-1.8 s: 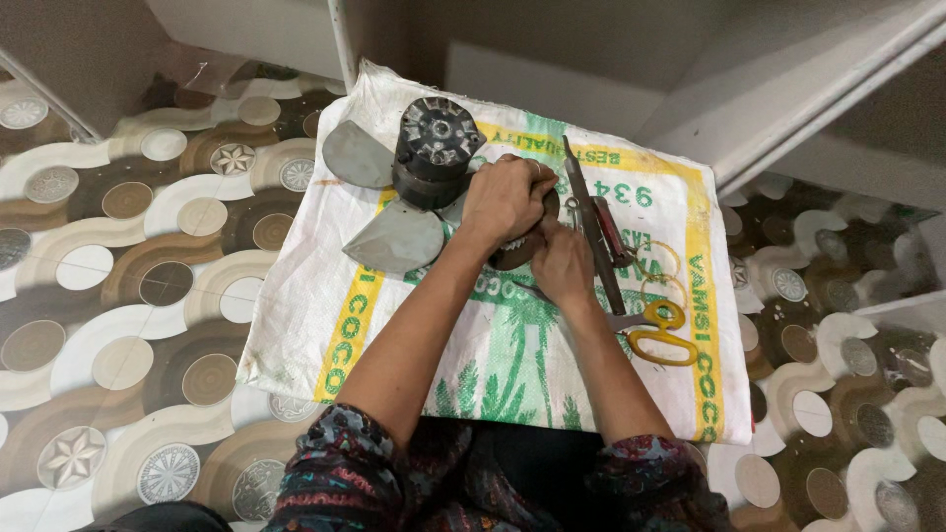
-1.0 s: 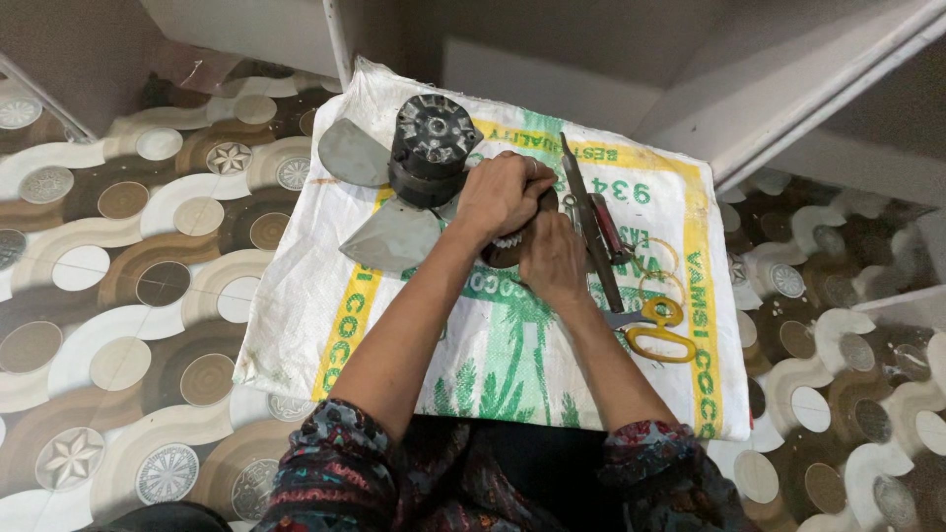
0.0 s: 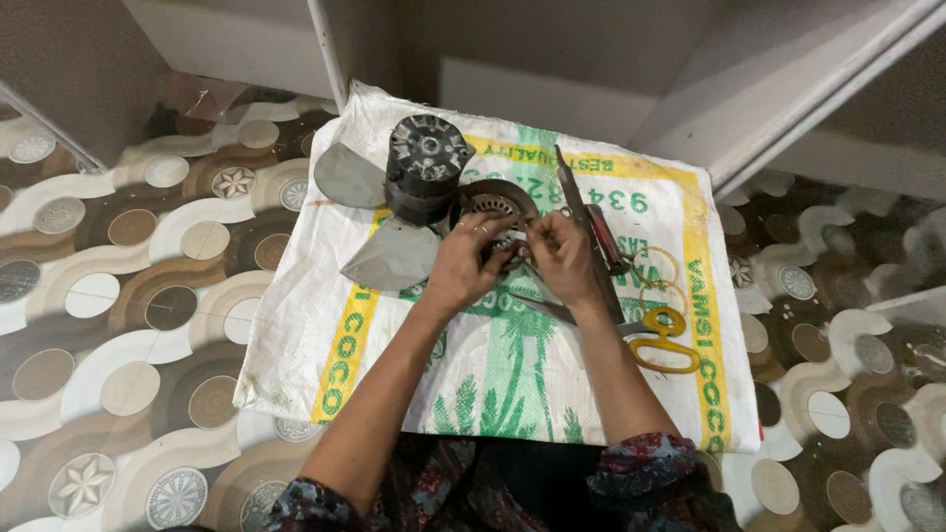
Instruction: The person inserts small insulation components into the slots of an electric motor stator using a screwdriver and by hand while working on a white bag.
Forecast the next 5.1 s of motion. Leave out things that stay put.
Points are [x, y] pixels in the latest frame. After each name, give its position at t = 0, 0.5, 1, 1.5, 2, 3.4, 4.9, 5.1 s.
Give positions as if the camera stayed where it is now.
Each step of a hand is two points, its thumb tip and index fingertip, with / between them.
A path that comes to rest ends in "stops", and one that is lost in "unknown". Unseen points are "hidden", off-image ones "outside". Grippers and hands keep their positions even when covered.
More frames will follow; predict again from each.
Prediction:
small translucent insulation piece: hidden hidden [482, 256] [512, 237] [513, 241] [510, 249] [514, 243] [517, 243]
left hand: [503, 254]/[511, 220] [494, 216]/[500, 208] [476, 272]/[486, 249] [508, 248]/[509, 237] [507, 243]/[511, 237] [506, 246]/[508, 246] [506, 250]/[508, 240] [510, 241]/[513, 243]
right hand: [532, 231]/[536, 241] [533, 229]/[534, 233] [516, 241]/[518, 232] [518, 243]/[518, 231] [520, 244]/[521, 240] [513, 251]/[513, 245] [518, 246]/[520, 241] [520, 250]/[521, 238]

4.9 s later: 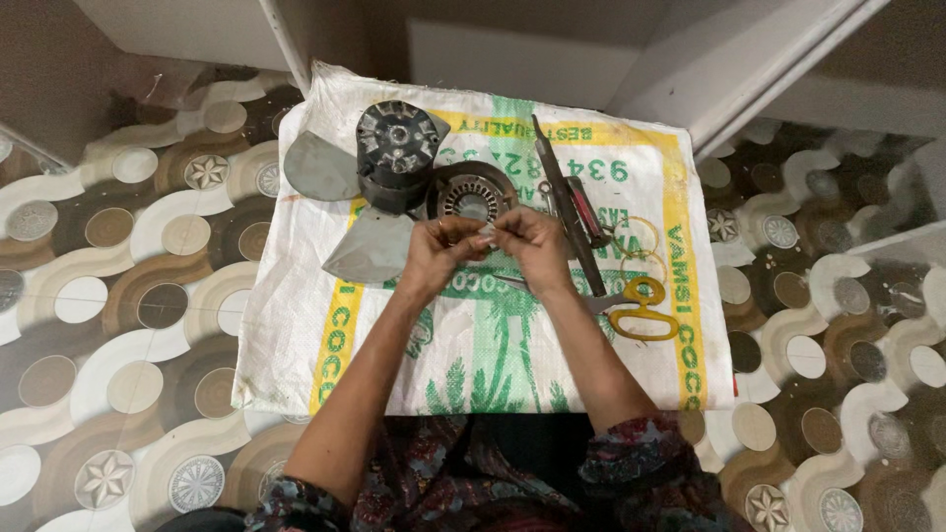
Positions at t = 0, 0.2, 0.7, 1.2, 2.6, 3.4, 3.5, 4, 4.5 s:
small translucent insulation piece: [488, 232] [491, 232] [483, 246] [478, 252] [486, 244] stops
left hand: [481, 239]/[483, 229] [484, 231]/[487, 232] [479, 233]/[483, 239] [473, 234]/[477, 241] [480, 241]/[484, 243] [475, 240]/[479, 250] [476, 244]/[477, 251] [472, 239]/[469, 261] [484, 232]/[486, 241]
right hand: [493, 234]/[494, 230] [494, 238]/[494, 227] [490, 243]/[490, 237] [485, 247]/[483, 242] [489, 241]/[488, 242] [488, 255]/[484, 253] [487, 254]/[483, 251] [481, 261]/[480, 256] [496, 251]/[492, 250]

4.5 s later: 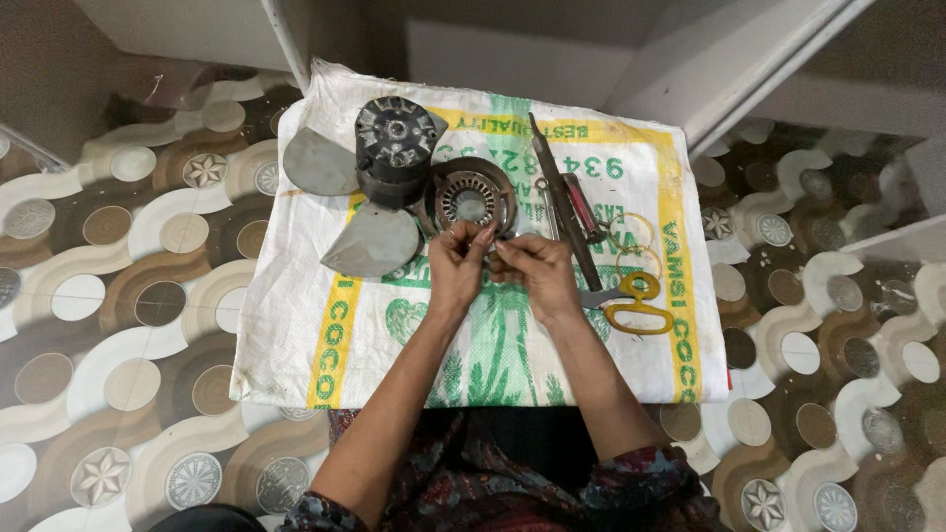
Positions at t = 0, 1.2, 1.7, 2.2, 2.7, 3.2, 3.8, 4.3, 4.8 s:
yellow-handled scissors: [612, 296] [612, 296] [612, 296] [612, 296] [617, 300] [622, 280] [617, 279] [620, 277] [619, 265]
small translucent insulation piece: [492, 245] [495, 244] [499, 246] [492, 277] [487, 273] [489, 268] [495, 274] stops
left hand: [490, 230]/[492, 239] [497, 238]/[494, 243] [495, 237]/[494, 241] [493, 311]/[487, 282] [492, 314]/[486, 285] [482, 313]/[490, 283] [492, 307]/[500, 274] [494, 308]/[495, 289] [500, 311]/[500, 289]
right hand: [502, 248]/[498, 248] [507, 252]/[505, 249] [505, 257]/[505, 257] [499, 279]/[503, 278] [512, 277]/[522, 260] [540, 273]/[523, 269] [536, 271]/[519, 269] [534, 272]/[522, 271] [531, 280]/[518, 273]

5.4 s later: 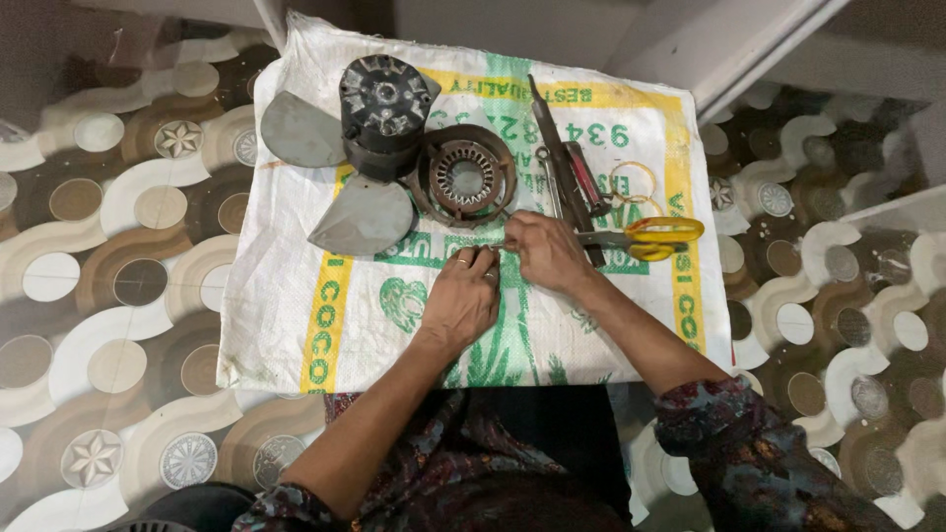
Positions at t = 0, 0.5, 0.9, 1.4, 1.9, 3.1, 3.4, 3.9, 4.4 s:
small translucent insulation piece: [489, 247] [489, 244] [484, 242] [485, 242] [487, 241] [489, 241] [489, 240] [472, 227] [490, 251]
left hand: [493, 287]/[490, 270] [496, 286]/[491, 271] [493, 284]/[490, 252] [495, 284]/[490, 255] [487, 276]/[490, 246] [475, 261]/[483, 233] [475, 264]/[474, 241] [461, 263]/[466, 219] [487, 251]/[487, 243]
right hand: [532, 240]/[517, 240] [522, 254]/[511, 245] [522, 241]/[523, 242] [524, 237]/[521, 243] [529, 245]/[510, 239] [524, 242]/[516, 242] [524, 247]/[513, 251] [518, 226]/[517, 221] [499, 249]/[496, 246]

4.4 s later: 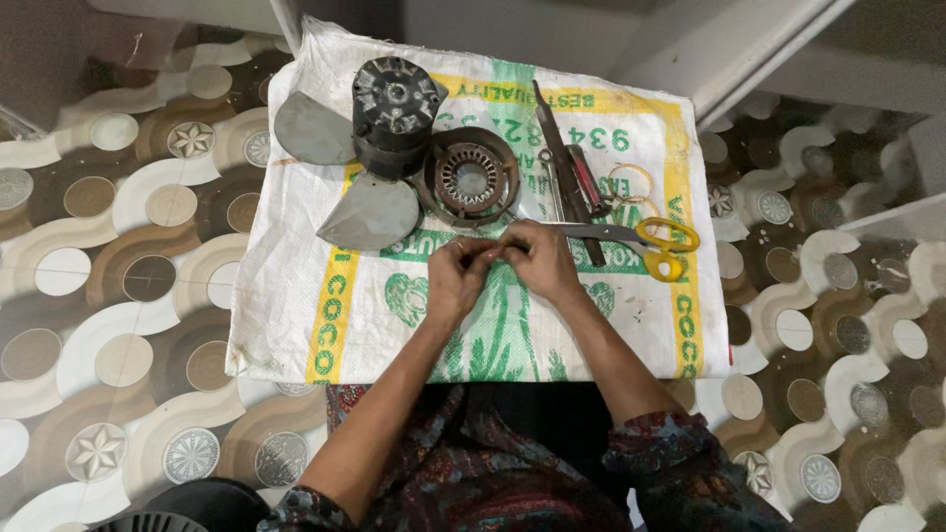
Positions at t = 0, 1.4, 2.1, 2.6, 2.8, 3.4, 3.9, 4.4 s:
left hand: [492, 254]/[492, 247] [503, 250]/[499, 256] [502, 254]/[499, 256] [496, 254]/[492, 253] [498, 254]/[489, 252] [505, 242]/[506, 239] [499, 234]/[500, 242] [506, 232]/[509, 237]
right hand: [504, 252]/[500, 250] [508, 255]/[506, 250] [504, 257]/[504, 254] [508, 254]/[506, 253] [508, 245]/[509, 246] [514, 226]/[510, 236] [509, 242]/[507, 245] [515, 252]/[508, 250]

